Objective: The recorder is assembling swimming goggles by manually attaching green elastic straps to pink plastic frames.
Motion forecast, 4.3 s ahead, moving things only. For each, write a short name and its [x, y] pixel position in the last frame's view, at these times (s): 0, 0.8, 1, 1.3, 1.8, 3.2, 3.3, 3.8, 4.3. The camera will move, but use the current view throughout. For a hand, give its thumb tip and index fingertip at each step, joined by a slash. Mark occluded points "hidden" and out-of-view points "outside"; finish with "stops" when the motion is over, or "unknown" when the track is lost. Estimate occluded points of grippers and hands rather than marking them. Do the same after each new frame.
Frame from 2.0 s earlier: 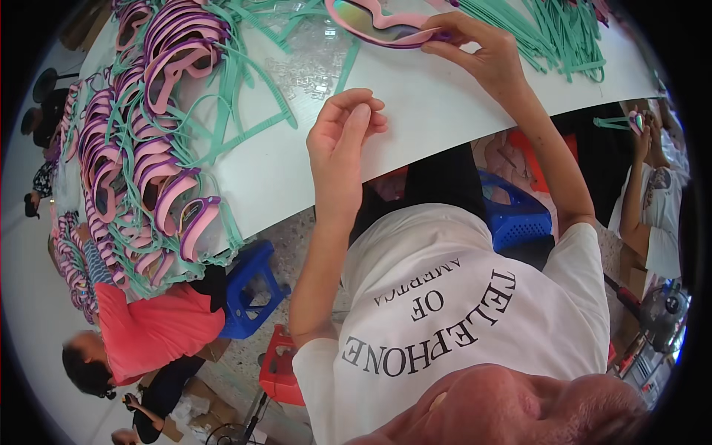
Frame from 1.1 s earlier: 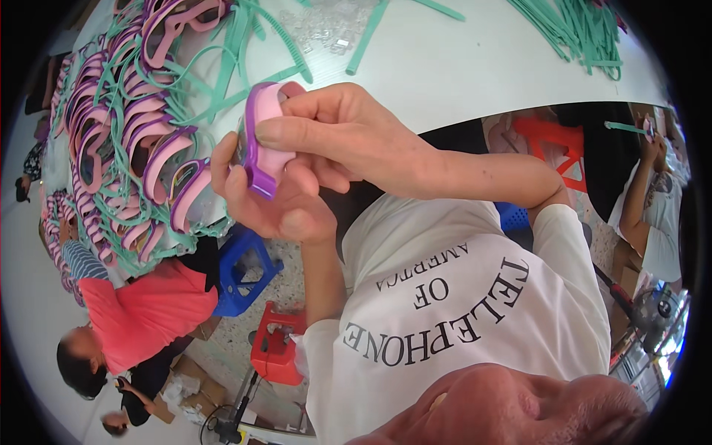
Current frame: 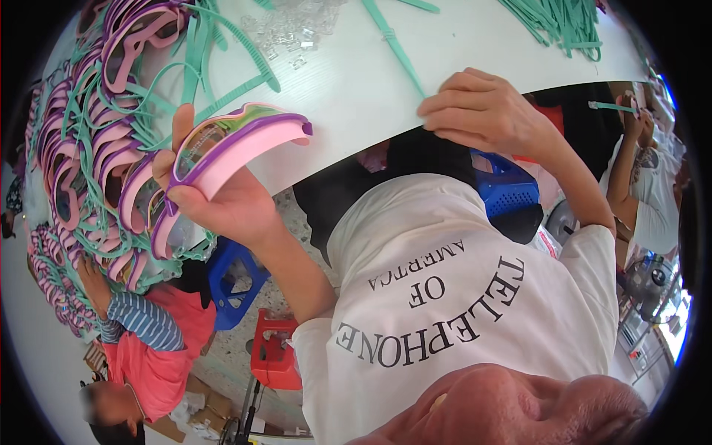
pink and purple goggle frame: [228, 145] [260, 75] [257, 83] [285, 68] [296, 73] [321, 76] [315, 64] [320, 72] [320, 78]
green elastic strap: [392, 42] [415, 32] [420, 33] [422, 25] [411, 74] [417, 78] [413, 78] [409, 85] [351, 44]
left hand: [170, 203]/[155, 144] [213, 69]/[216, 41] [218, 74]/[217, 48] [261, 53]/[247, 28] [316, 56]/[292, 26] [353, 60]/[331, 37] [341, 54]/[313, 34] [338, 60]/[313, 42] [287, 58]/[279, 49]
right hand: [447, 126]/[442, 120] outside outside outside [313, 33]/[327, 45] [360, 41]/[361, 50] [356, 33]/[359, 51] [342, 36]/[343, 46] [330, 54]/[320, 38]

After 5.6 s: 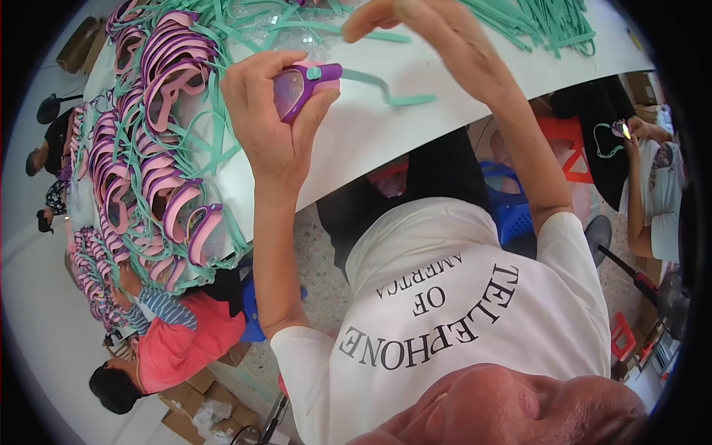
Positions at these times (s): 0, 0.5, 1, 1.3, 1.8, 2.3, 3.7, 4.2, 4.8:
pink and purple goggle frame: [296, 89] [289, 97] [413, 99] [369, 69] [338, 54] [330, 69] [314, 70] stops
green elastic strap: [380, 85] [380, 91] [459, 150] [368, 158] [378, 169] [374, 151] [347, 153] stops
green elastic strap: hidden hidden hidden hidden hidden [390, 27] [346, 36] [390, 62] [345, 37]
left hand: [338, 88]/[300, 61] [324, 96]/[297, 70] [418, 122]/[416, 91] [294, 110]/[329, 93] [404, 69]/[411, 35] [363, 58]/[347, 31] [342, 55]/[323, 28] [346, 54]/[328, 34] [330, 60]/[314, 34]
right hand: outside/[364, 18] [355, 28]/[343, 88] [467, 81]/[459, 84] outside outside [397, 26]/[392, 26] [349, 28]/[358, 25] [353, 34]/[350, 19] [351, 27]/[359, 14]

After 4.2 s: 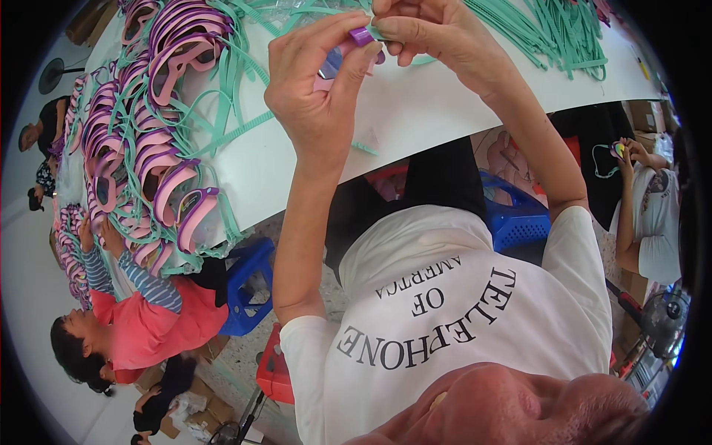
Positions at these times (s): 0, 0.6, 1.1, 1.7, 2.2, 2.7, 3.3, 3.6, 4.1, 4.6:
pink and purple goggle frame: [339, 60] [342, 60] [360, 64] [367, 68] [364, 68] [363, 64] [355, 58] [350, 59] [349, 76] [322, 52]
green elastic strap: [364, 148] [360, 147] [327, 138] [285, 130] [288, 135] [293, 128] [340, 143] [364, 151] [359, 151] [350, 146]
green elastic strap: [416, 61] [376, 29] [383, 37] [391, 46] [392, 40] [398, 35] [415, 52] [412, 60] [421, 62] hidden
left hand: [375, 46]/[362, 22] [356, 50]/[344, 21] [384, 51]/[375, 23] [398, 57]/[391, 30] [391, 52]/[383, 26] [392, 50]/[389, 22] [387, 47]/[382, 21] [385, 46]/[380, 18] [329, 17]/[333, 10] [285, 22]/[287, 20]
right hand: [386, 27]/[383, 13] [386, 20]/[394, 9] [402, 40]/[406, 23] [409, 39]/[418, 24] [405, 38]/[413, 28] [402, 36]/[403, 21] [399, 27]/[402, 43] [389, 29]/[401, 43] [362, 0]/[377, 20] [315, 24]/[310, 10]

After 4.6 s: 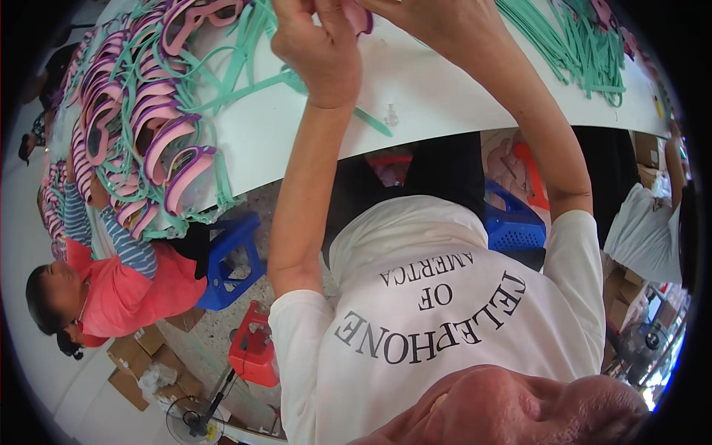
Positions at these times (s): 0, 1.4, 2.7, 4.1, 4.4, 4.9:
pink and purple goggle frame: [356, 18] [196, 104] outside hidden hidden hidden
green elastic strap: [367, 118] [303, 189] [290, 48] [327, 72] stops
pink and purple goggle frame: hidden hidden hidden hidden [321, 9] [301, 9]
green elastic strap: hidden [426, 14] [426, 14] [426, 14] [405, 7] [407, 16]
left hand: outside [235, 51]/[209, 34] [260, 22]/[262, 8] unknown
right hand: outside [611, 39]/[587, 27] [341, 71]/[326, 58] outside [463, 28]/[470, 24] outside

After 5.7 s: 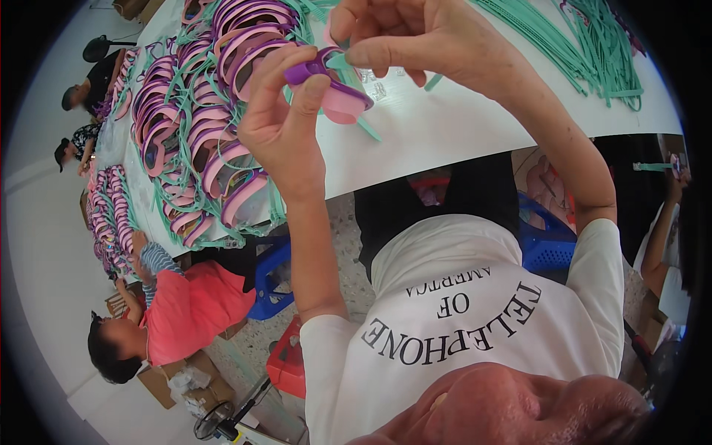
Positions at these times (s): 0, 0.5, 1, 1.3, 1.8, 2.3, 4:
pink and purple goggle frame: [334, 89] [353, 108] [360, 114] [376, 112] [363, 112] [372, 116] [419, 70]
green elastic strap: [432, 82] [367, 83] [437, 95] [398, 85] [430, 97] [449, 114] [463, 95]
left hand: [318, 78]/[303, 49] [376, 105]/[352, 77] [393, 98]/[377, 75] [399, 100]/[383, 75] [399, 94]/[383, 74] [413, 99]/[402, 71] [405, 27]/[395, 12]
right hand: [352, 55]/[342, 44] [371, 90]/[364, 62] [398, 78]/[392, 81] [403, 83]/[397, 84] [400, 72]/[397, 76] [420, 76]/[418, 91] [431, 22]/[426, 12]

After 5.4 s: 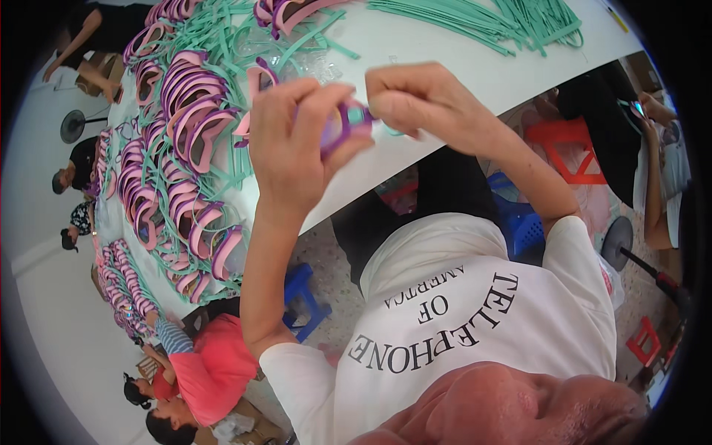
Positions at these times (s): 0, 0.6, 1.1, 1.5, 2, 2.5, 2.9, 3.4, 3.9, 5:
pink and purple goggle frame: [336, 125] [377, 119] [343, 85] [314, 111] [332, 134] [337, 136] [353, 135] [343, 132] [333, 134] [350, 120]
green elastic strap: [384, 125] [415, 178] [373, 188] [380, 194] [371, 198] [365, 197] [368, 204] [364, 207] [357, 212] [358, 220]
green elastic strap: hidden hidden hidden hidden [360, 100] [362, 113] [387, 113] [389, 114] [402, 116] [398, 115]
left hand: [375, 134]/[341, 88] [372, 149]/[378, 129] [357, 131]/[365, 105] [383, 89]/[374, 68] [360, 123]/[343, 106] [368, 125]/[348, 103] [387, 123]/[374, 100] [377, 119]/[363, 99] [366, 107]/[349, 90] [379, 106]/[365, 86]
right hand: [376, 109]/[394, 126] [400, 87]/[392, 80] outside outside [379, 98]/[370, 92] [372, 114]/[369, 109] [388, 112]/[388, 103] [379, 107]/[376, 100] [365, 92]/[360, 89] [386, 89]/[382, 81]

